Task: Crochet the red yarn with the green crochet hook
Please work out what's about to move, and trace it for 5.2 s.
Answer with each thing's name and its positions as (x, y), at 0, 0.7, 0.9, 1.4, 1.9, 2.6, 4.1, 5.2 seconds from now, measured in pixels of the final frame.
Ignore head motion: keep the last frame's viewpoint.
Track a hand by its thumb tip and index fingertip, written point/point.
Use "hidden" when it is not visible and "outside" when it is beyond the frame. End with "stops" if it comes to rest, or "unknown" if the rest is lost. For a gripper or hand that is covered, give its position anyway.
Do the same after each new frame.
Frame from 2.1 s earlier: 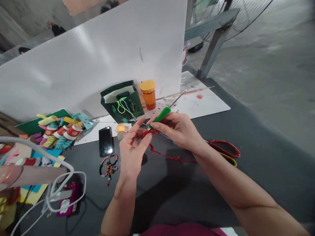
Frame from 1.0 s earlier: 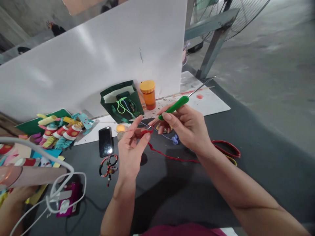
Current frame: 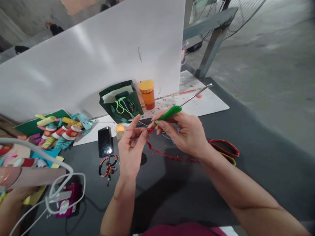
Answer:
green crochet hook: (168, 114) (164, 118) (163, 116) (161, 117) (160, 114) (160, 118) (161, 128) (170, 120)
red yarn: (148, 132) (147, 132) (147, 132) (146, 132) (147, 133) (146, 133) (138, 137) (139, 138)
left hand: (147, 129)/(140, 116) (149, 131)/(137, 114) (146, 129)/(135, 113) (147, 129)/(135, 113) (149, 131)/(138, 116) (148, 131)/(139, 116) (140, 134)/(130, 118) (137, 136)/(130, 116)
right hand: (153, 123)/(148, 123) (149, 124)/(146, 126) (147, 124)/(145, 125) (148, 124)/(144, 127) (148, 122)/(146, 124) (149, 125)/(145, 127) (147, 131)/(141, 130) (157, 124)/(155, 124)

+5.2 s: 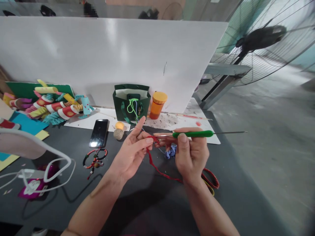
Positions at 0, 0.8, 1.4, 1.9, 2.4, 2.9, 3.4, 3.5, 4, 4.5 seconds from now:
green crochet hook: (192, 134) (180, 133) (171, 145) (186, 135) (192, 137) (185, 129) (177, 129) stops
red yarn: (153, 140) (155, 139) (150, 143) (156, 142) (154, 145) (150, 150) (153, 142) stops
left hand: (153, 138)/(146, 117) (157, 139)/(146, 116) (156, 137)/(144, 115) (157, 141)/(152, 119) (157, 140)/(155, 122) (158, 153)/(168, 131) (158, 144)/(152, 119) (157, 142)/(151, 119) stops
right hand: (179, 133)/(175, 133) (168, 132)/(163, 132) (157, 140)/(155, 136) (172, 135)/(170, 133) (177, 138)/(174, 136) (178, 131)/(171, 133) (168, 130)/(164, 131) stops

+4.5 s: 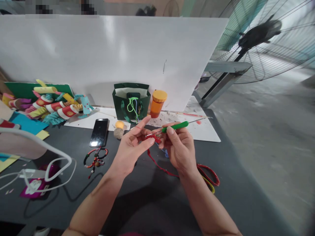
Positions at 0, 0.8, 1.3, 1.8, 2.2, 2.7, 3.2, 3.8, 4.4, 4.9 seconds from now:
green crochet hook: (176, 127) (189, 130) (187, 130) (187, 129) (187, 137) (186, 127) (183, 126) (180, 126) (187, 130) (185, 140)
left hand: (156, 139)/(150, 116) (151, 133)/(148, 115) (151, 133)/(148, 115) (151, 134)/(147, 114) (153, 134)/(149, 115) (154, 137)/(147, 113) (156, 139)/(150, 114) (157, 140)/(136, 111) (156, 139)/(124, 111) (159, 142)/(127, 111)
right hand: (166, 127)/(163, 127) (178, 128)/(175, 129) (175, 128)/(172, 129) (175, 128)/(172, 130) (172, 133)/(171, 135) (176, 125)/(172, 129) (174, 124)/(171, 129) (172, 125)/(169, 128) (175, 128)/(172, 130) (169, 136)/(170, 132)

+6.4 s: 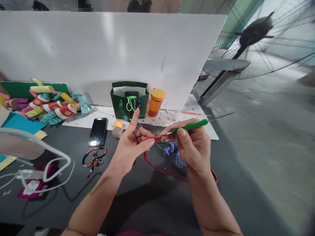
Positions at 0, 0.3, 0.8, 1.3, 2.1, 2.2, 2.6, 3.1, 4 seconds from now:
green crochet hook: (190, 127) (191, 131) (192, 134) (183, 141) (167, 150) (167, 152) (174, 149) (193, 139) (171, 149)
red yarn: (156, 140) (154, 139) (152, 138) (149, 137) (147, 139) (147, 139) (149, 140) (150, 139) (150, 144)
left hand: (156, 139)/(134, 110) (155, 139)/(131, 108) (155, 137)/(132, 108) (154, 136)/(130, 107) (154, 134)/(127, 107) (154, 134)/(130, 108) (154, 136)/(144, 114) (153, 137)/(143, 116) (156, 136)/(143, 111)
right hand: (177, 129)/(173, 129) (174, 133)/(171, 132) (173, 135)/(170, 133) (165, 139)/(161, 137) (156, 141)/(151, 136) (155, 141)/(151, 136) (160, 143)/(160, 139) (175, 137)/(174, 134) (157, 141)/(155, 139)

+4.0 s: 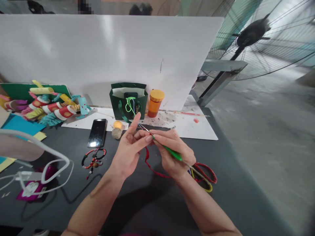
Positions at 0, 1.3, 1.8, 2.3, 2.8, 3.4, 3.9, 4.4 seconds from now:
green crochet hook: (169, 149) (167, 151) (184, 132) (169, 133) (167, 134) (170, 131) (171, 131) (169, 147)
red yarn: (148, 144) (145, 147) (148, 143) (152, 143) (150, 139) (152, 138) (153, 138) (149, 140)
left hand: (154, 136)/(142, 112) (153, 134)/(145, 115) (150, 140)/(153, 120) (158, 144)/(157, 122) (155, 139)/(145, 115) (153, 136)/(146, 115) (153, 135)/(145, 115) (152, 132)/(146, 116)
right hand: (155, 142)/(153, 140) (153, 142)/(150, 139) (170, 132)/(167, 131) (163, 132)/(159, 132) (153, 134)/(153, 132) (155, 132)/(157, 129) (157, 131)/(156, 129) (153, 141)/(154, 137)

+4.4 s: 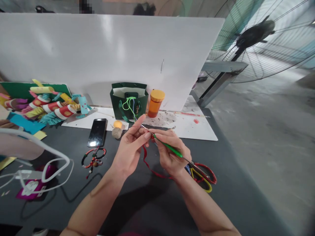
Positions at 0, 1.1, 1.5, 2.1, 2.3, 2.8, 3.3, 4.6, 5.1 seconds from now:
green crochet hook: (169, 147) (175, 135) (182, 138) (175, 130) (177, 131) (178, 137) (177, 140) (174, 145) (185, 127)
red yarn: (150, 140) (153, 141) (151, 143) (152, 145) (151, 145) (152, 143) (153, 145) (150, 146) (146, 148)
left hand: (152, 132)/(147, 116) (153, 134)/(148, 116) (153, 136)/(148, 116) (156, 139)/(154, 121) (155, 138)/(153, 119) (154, 136)/(149, 116) (155, 134)/(151, 120) (154, 135)/(149, 116) (153, 138)/(154, 119)
right hand: (154, 141)/(154, 137) (159, 135)/(160, 132) (167, 135)/(164, 133) (164, 131)/(163, 130) (166, 131)/(163, 130) (163, 136)/(162, 134) (161, 136)/(160, 134) (157, 141)/(156, 137) (176, 128)/(170, 129)

